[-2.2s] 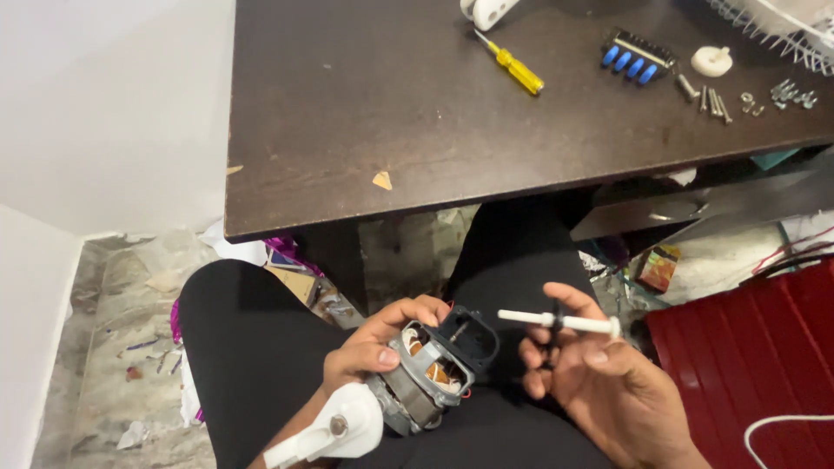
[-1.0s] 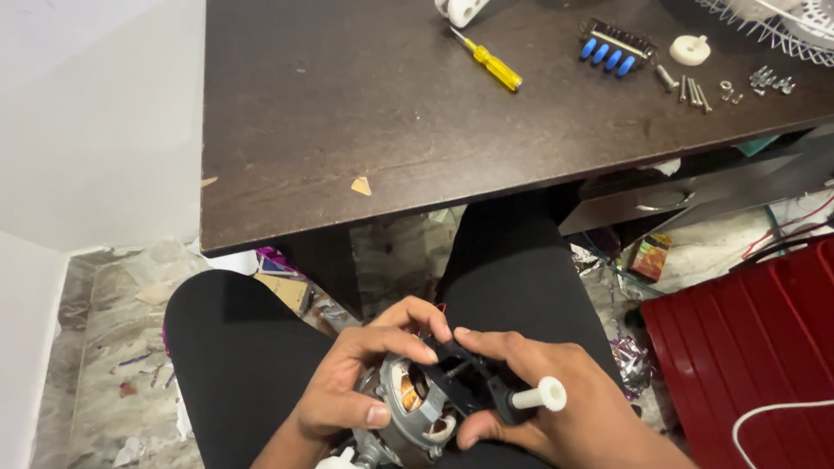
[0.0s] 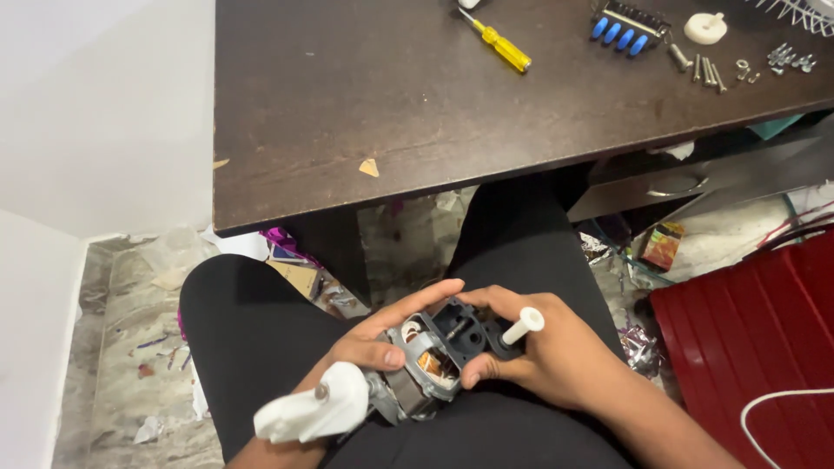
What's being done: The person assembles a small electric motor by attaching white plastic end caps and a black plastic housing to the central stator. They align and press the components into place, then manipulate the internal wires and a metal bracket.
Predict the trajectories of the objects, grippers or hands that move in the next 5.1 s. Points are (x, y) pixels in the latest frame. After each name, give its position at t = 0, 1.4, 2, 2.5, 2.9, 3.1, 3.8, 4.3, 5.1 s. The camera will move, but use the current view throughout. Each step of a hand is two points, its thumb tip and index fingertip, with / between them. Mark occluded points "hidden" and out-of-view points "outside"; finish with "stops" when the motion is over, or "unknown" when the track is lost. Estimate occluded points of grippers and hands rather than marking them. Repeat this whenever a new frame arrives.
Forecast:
electric fan motor with white bracket: (414, 370) (370, 392) (374, 394) (364, 358) (357, 332) (359, 314) (379, 314) (385, 314) (383, 304)
black plastic gearbox housing: (457, 330) (416, 350) (417, 356) (387, 308) (367, 276) (368, 255) (381, 275) hidden hidden
black cover plate with white knob pin: (508, 336) (476, 361) (476, 364) (493, 317) (499, 298) (498, 285) (479, 290) (483, 292) (490, 274)
left hand: (393, 356)/(451, 292) (344, 374)/(421, 304) (343, 376)/(421, 314) (367, 277)/(427, 232) (337, 262)/(386, 210) (317, 287)/(353, 241) (348, 280)/(369, 279) (360, 278)/(378, 283) (355, 271)/(371, 271)
right hand: (465, 384)/(460, 302) (420, 403)/(411, 320) (419, 409)/(416, 331) (426, 318)/(414, 284) (473, 286)/(464, 285) (477, 277)/(462, 275) (465, 296)/(461, 275) (473, 285)/(463, 278) (483, 259)/(466, 267)

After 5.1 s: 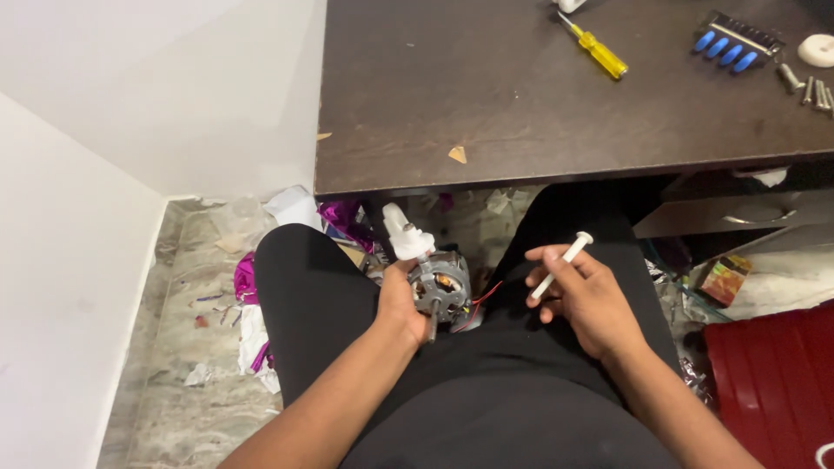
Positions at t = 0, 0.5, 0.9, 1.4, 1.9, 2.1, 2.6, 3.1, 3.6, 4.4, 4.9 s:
electric fan motor with white bracket: (440, 287) (439, 289) (445, 286) (465, 309) (462, 308) (463, 308) (467, 309) (454, 286) (451, 286) (447, 293) (477, 337)
black plastic gearbox housing: hidden (454, 250) (464, 248) (492, 272) (486, 268) (486, 266) (491, 267) (479, 247) (473, 246) (472, 250) (525, 292)
black cover plate with white knob pin: (555, 271) (564, 268) (562, 275) (535, 271) (528, 275) (527, 275) (531, 278) (592, 252) (634, 102) (589, 90) (589, 90)
left hand: (418, 251)/(433, 254) (415, 251)/(428, 253) (421, 245)/(437, 245) (450, 264)/(476, 249) (443, 263)/(473, 251) (446, 262)/(475, 249) (450, 263)/(480, 247) (423, 246)/(463, 232) (424, 251)/(454, 242) (419, 252)/(455, 234) (480, 323)/(511, 269)
right hand: (551, 255)/(531, 261) (564, 245)/(529, 262) (538, 265)/(544, 276) (502, 253)/(497, 271) (496, 260)/(498, 280) (495, 264)/(497, 278) (499, 268)/(501, 276) (566, 227)/(565, 241) (618, 102)/(626, 78) (604, 117)/(592, 83) (513, 283)/(507, 278)

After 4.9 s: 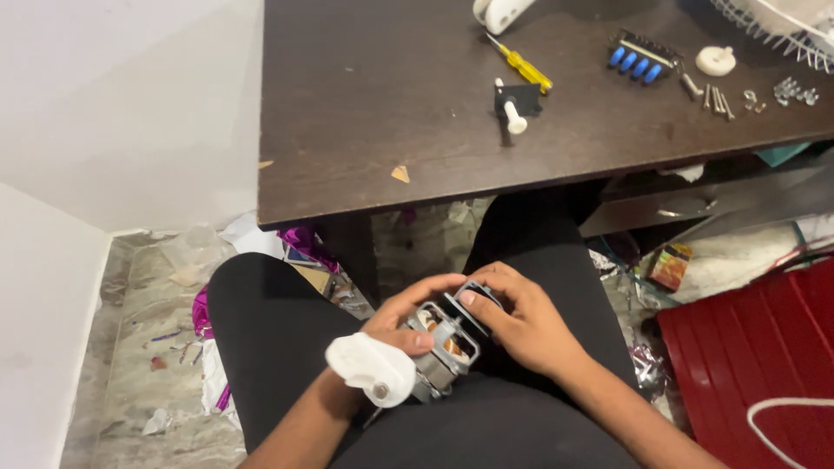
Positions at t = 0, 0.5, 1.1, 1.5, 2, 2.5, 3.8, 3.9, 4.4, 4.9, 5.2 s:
electric fan motor with white bracket: (431, 354) (435, 352) (430, 349) (422, 360) (417, 372) (425, 364) (415, 368) (417, 369) (415, 368) (408, 374) (406, 376)
black plastic gearbox housing: (478, 304) (499, 296) (571, 115) (573, 100) stops
left hand: (431, 341)/(462, 283) (426, 341)/(461, 287) (401, 331)/(460, 282) (395, 345)/(463, 275) (398, 356)/(463, 274) (393, 356)/(458, 278) (377, 363)/(457, 265) (381, 363)/(458, 265) (376, 357)/(454, 264) (377, 351)/(458, 272) (376, 350)/(460, 281)
right hand: (464, 296)/(460, 291) (513, 274)/(504, 260) (575, 115)/(580, 72) (463, 329)/(461, 289) (431, 429)/(413, 322) (455, 418)/(428, 294) (456, 414)/(436, 272) (452, 413)/(438, 270) (442, 410)/(424, 295) (441, 418)/(401, 329) (443, 430)/(397, 334)

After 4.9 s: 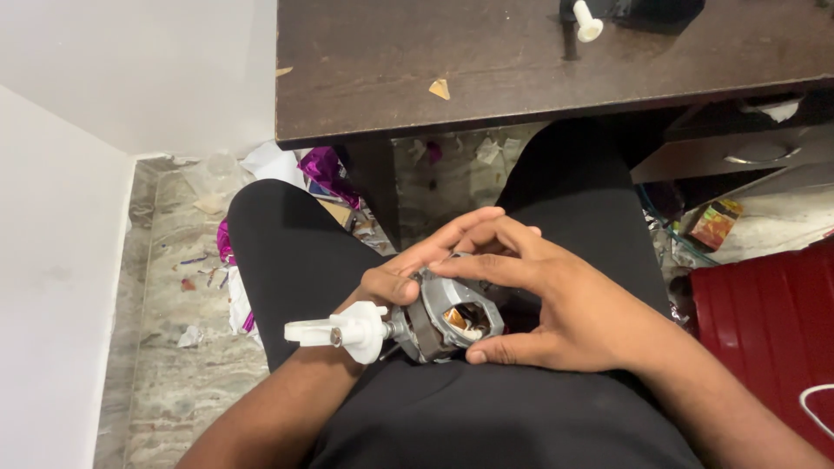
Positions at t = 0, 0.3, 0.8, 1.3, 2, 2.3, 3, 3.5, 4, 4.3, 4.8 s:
electric fan motor with white bracket: (440, 319) (437, 320) (441, 316) (440, 322) (446, 303) (445, 269) (455, 268) (451, 300) (442, 311) (442, 312) (438, 306)
black plastic gearbox housing: (662, 12) (662, 12) (662, 12) (662, 12) (662, 12) (662, 12) (688, 44) (627, 156) (489, 265) (486, 270) (478, 264)
left hand: (409, 292)/(500, 211) (408, 291)/(500, 221) (387, 239)/(505, 223) (431, 266)/(504, 233) (413, 263)/(497, 251) (434, 259)/(477, 261) (413, 253)/(472, 263) (424, 264)/(503, 261) (425, 275)/(508, 257) (425, 270)/(507, 253) (428, 247)/(493, 265)
right hand: (475, 367)/(434, 270) (475, 380)/(429, 275) (472, 369)/(439, 262) (459, 342)/(438, 275) (626, 188)/(625, 156) outside (706, 36)/(725, 3) (647, 165)/(649, 133) (530, 272)/(507, 234) (520, 272)/(504, 236) (509, 279)/(507, 245)

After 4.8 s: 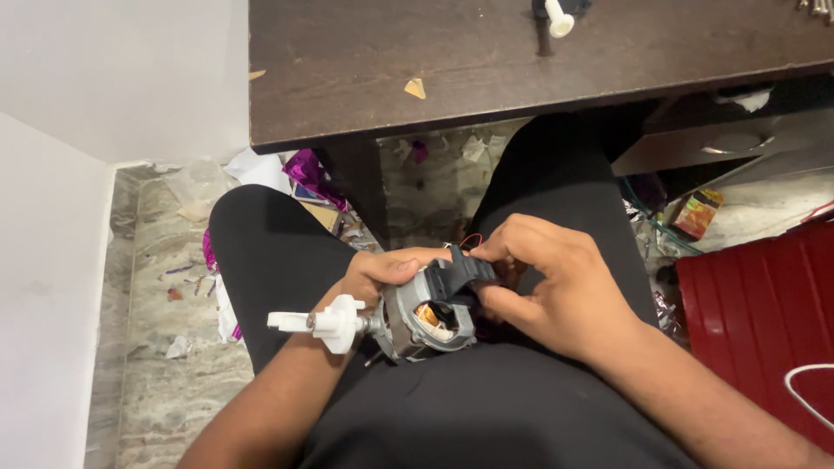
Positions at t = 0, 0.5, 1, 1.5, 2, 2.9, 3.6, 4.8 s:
electric fan motor with white bracket: (421, 318) (425, 317) (411, 325) (412, 310) (430, 270) (421, 249) (429, 247) (464, 244)
black plastic gearbox housing: (460, 275) (457, 270) (436, 277) (440, 257) (456, 225) hidden hidden hidden
left hand: (408, 262)/(475, 276) (420, 270)/(464, 285) (384, 272)/(468, 275) (398, 247)/(461, 265) (420, 216)/(459, 234) (397, 213)/(428, 226) (396, 213)/(444, 229) (429, 222)/(409, 241)
right hand: (488, 290)/(485, 257) (481, 285)/(482, 255) (476, 309)/(451, 248) (477, 279)/(466, 235) (479, 259)/(472, 214) (431, 282)/(429, 213) (439, 258)/(444, 217) (483, 249)/(464, 238)

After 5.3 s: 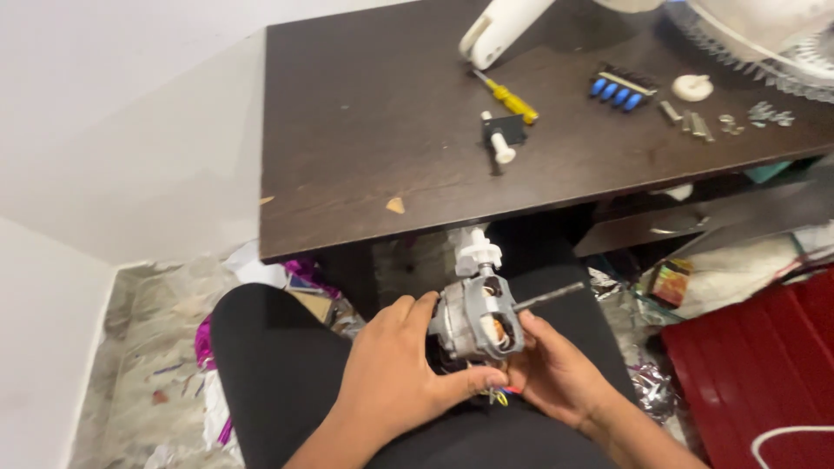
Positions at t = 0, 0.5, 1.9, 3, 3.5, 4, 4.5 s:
electric fan motor with white bracket: (477, 319) (562, 323) (524, 322) (498, 280) (492, 282) (480, 284) (480, 290)
black plastic gearbox housing: (435, 341) hidden (488, 341) (453, 291) (461, 325) (452, 318) (452, 320)
left hand: (498, 383)/(432, 298) (542, 352)/(505, 301) (494, 276)/(493, 351) (463, 227)/(512, 251) (453, 248)/(493, 240) (444, 256)/(491, 259) (441, 257)/(481, 259)
right hand: (526, 315)/(486, 327) (605, 314)/(551, 325) (574, 298)/(541, 380) (561, 280)/(543, 309) (485, 371)/(510, 316) (504, 359)/(512, 341) (517, 345)/(525, 300)

